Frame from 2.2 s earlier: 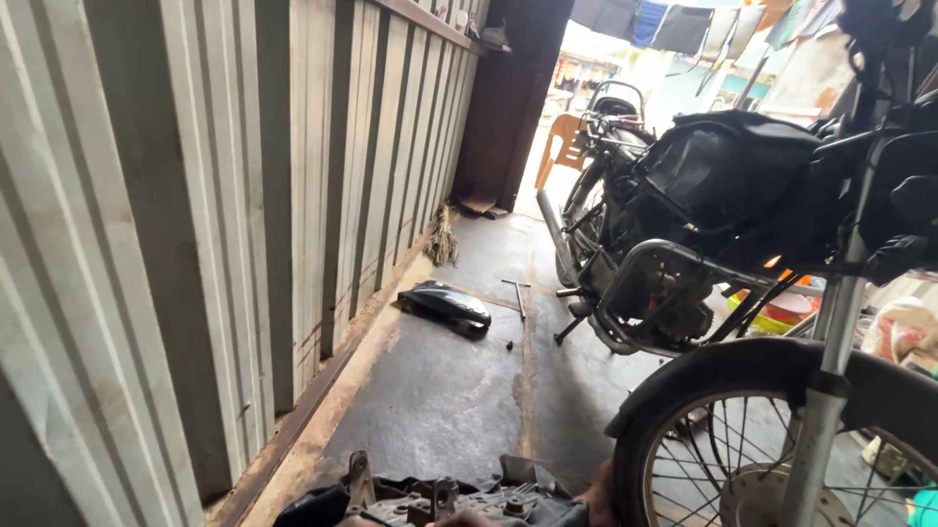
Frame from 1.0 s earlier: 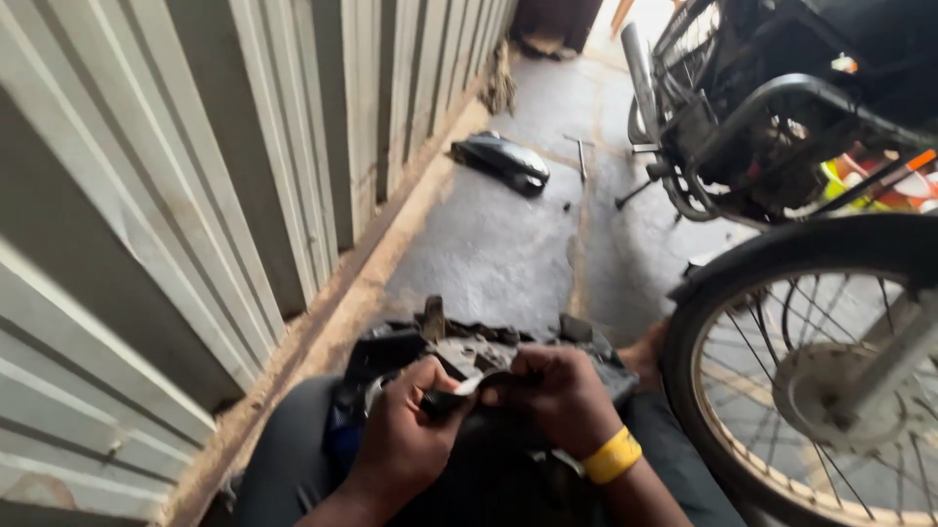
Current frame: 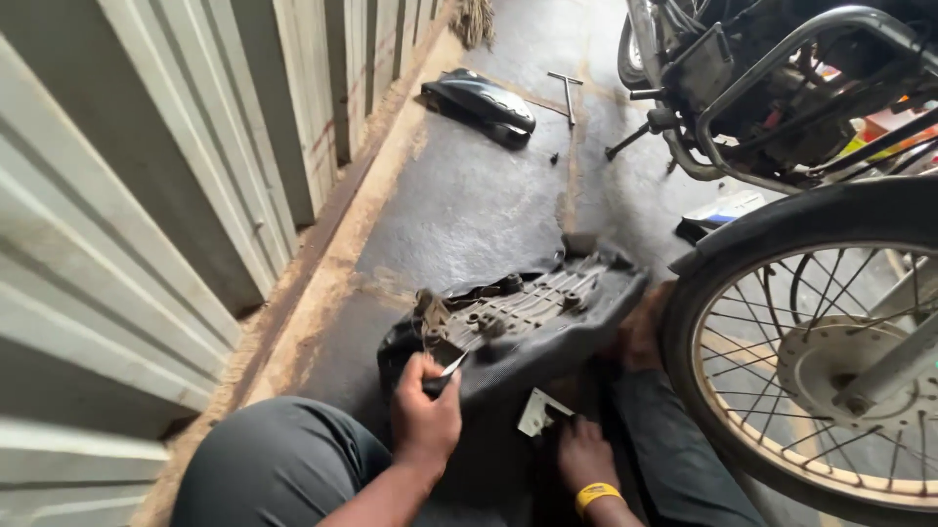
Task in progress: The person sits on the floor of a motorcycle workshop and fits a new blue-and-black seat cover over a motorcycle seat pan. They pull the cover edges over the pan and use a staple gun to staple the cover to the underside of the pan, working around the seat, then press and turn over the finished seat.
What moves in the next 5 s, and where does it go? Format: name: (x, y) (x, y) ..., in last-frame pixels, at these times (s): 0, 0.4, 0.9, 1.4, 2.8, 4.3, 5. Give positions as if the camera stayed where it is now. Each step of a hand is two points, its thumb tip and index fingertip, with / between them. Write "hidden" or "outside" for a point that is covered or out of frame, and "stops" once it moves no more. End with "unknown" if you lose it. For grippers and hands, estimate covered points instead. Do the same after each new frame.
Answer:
motorcycle seat with blue-and-black cover: (510, 322) (531, 309) (526, 303) (520, 296) (525, 283) stops
metal staple gun: (544, 414) (538, 447) (555, 413) (540, 405) (562, 424) (524, 414) (557, 458)
left hand: (460, 368)/(443, 378) (516, 405)/(500, 410) (519, 395)/(502, 402) (523, 410)/(514, 409) (531, 411)/(525, 407) (531, 390)/(538, 382) (522, 383)/(533, 372)
right hand: (551, 469)/(573, 421) (556, 475)/(565, 441) (581, 448)/(568, 433) (550, 444)/(576, 440) (575, 464)/(582, 448) (531, 439)/(563, 442) (578, 488)/(569, 473)

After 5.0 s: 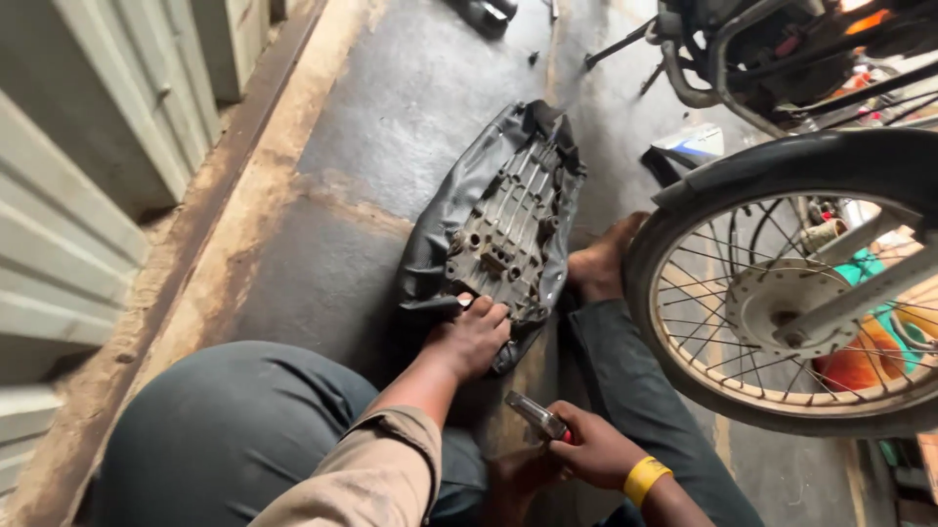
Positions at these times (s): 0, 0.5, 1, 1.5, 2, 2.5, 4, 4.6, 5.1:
motorcycle seat with blue-and-black cover: (498, 227) (479, 222) (486, 225) (516, 233) (479, 243) (499, 239) (478, 241) (464, 236) (457, 233)
metal staple gun: (539, 420) (539, 339) (563, 366) (521, 397) (516, 417) (516, 417) (516, 417) (520, 375) (499, 340)
left hand: (492, 337)/(503, 325) (470, 336)/(481, 325) (516, 339)/(495, 311) (526, 332)/(505, 335) (468, 339)/(455, 331) (477, 348)/(453, 331) (456, 330)/(449, 322) (463, 326)/(457, 318) (461, 325)/(458, 313)
right hand: (551, 444)/(542, 429) (544, 362)/(549, 355) (566, 392)/(571, 382) (521, 410)/(531, 395) (514, 342)/(505, 290) (498, 331)/(505, 314) (498, 396)/(514, 358) (521, 397)/(513, 383) (495, 364)/(497, 357)

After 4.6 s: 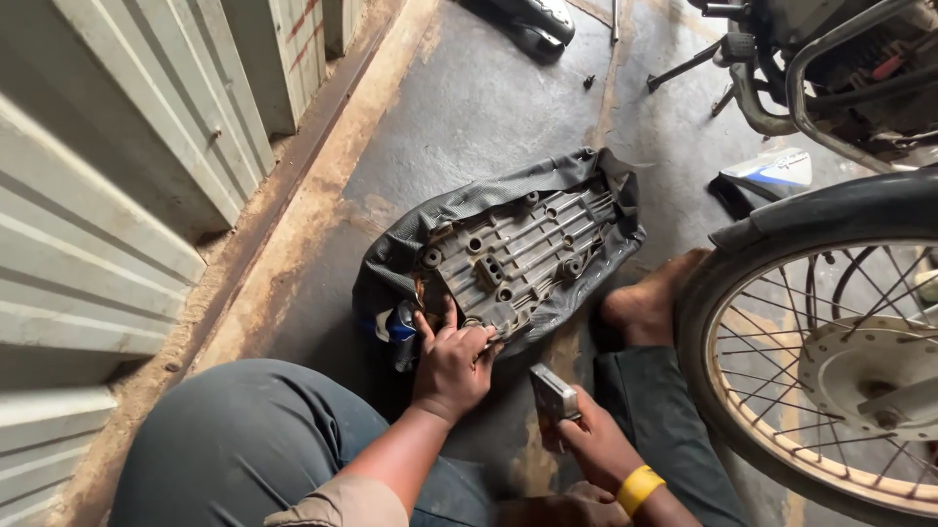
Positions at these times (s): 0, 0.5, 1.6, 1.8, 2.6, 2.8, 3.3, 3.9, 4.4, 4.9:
motorcycle seat with blue-and-black cover: (503, 256) (496, 253) (502, 264) (503, 259) (511, 251) (534, 244) (520, 253) (535, 234) (532, 244) (533, 274)
metal staple gun: (553, 403) (531, 363) (549, 431) (553, 389) (533, 338) (544, 348) (572, 354) (548, 318) (568, 423) (577, 408)
left hand: (496, 345)/(491, 337) (494, 345)/(492, 332) (482, 350)/(480, 346) (482, 353)/(477, 348) (474, 361)/(490, 342) (475, 353)/(493, 335) (474, 350)/(488, 334) (479, 346)/(493, 337) (499, 328)/(493, 301) (478, 368)/(466, 325)
right hand: (553, 425)/(546, 410) (525, 388)/(529, 380) (549, 431)/(544, 434) (550, 412)/(547, 409) (524, 381)/(535, 367) (542, 378)/(544, 368) (572, 361)/(561, 357) (537, 363)/(557, 348) (563, 437)/(573, 436) (572, 427)/(575, 429)

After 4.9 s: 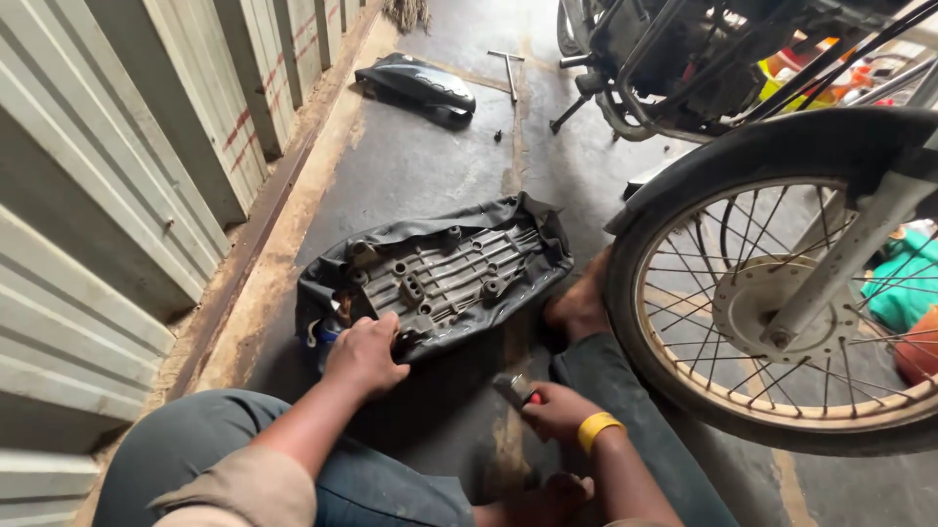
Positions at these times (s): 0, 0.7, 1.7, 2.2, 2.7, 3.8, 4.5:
motorcycle seat with blue-and-black cover: (437, 281) (417, 290) (416, 305) (405, 293) (417, 299) (448, 291) (432, 302)
metal staple gun: (517, 392) (484, 325) (545, 317) (517, 285) (556, 350) (505, 456) hidden
left hand: (408, 371)/(390, 337) (428, 386)/(412, 358) (406, 400)/(392, 372) (410, 389)/(402, 355) (428, 387)/(417, 342) (405, 272)/(401, 284) (412, 310)/(339, 329)
right hand: (522, 413)/(527, 415) (485, 360)/(501, 357) (552, 334)/(559, 328) (508, 314)/(541, 312) (540, 354)/(546, 370) (499, 357)/(473, 376) (481, 359)/(507, 339)

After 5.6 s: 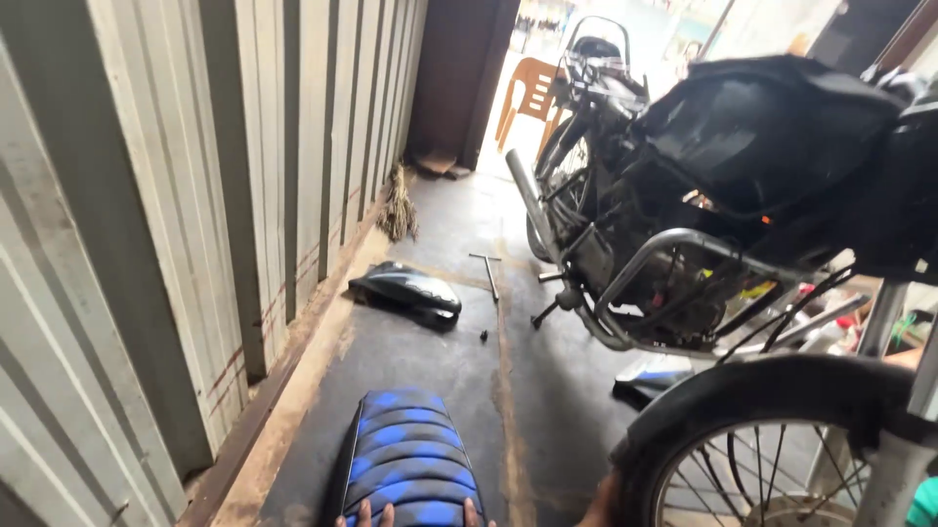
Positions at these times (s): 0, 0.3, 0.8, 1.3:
motorcycle seat with blue-and-black cover: (410, 480) (411, 493) outside outside
left hand: (425, 492)/(390, 440) (420, 526)/(369, 470) outside outside
right hand: (442, 507)/(458, 475) (436, 523)/(478, 469) outside outside

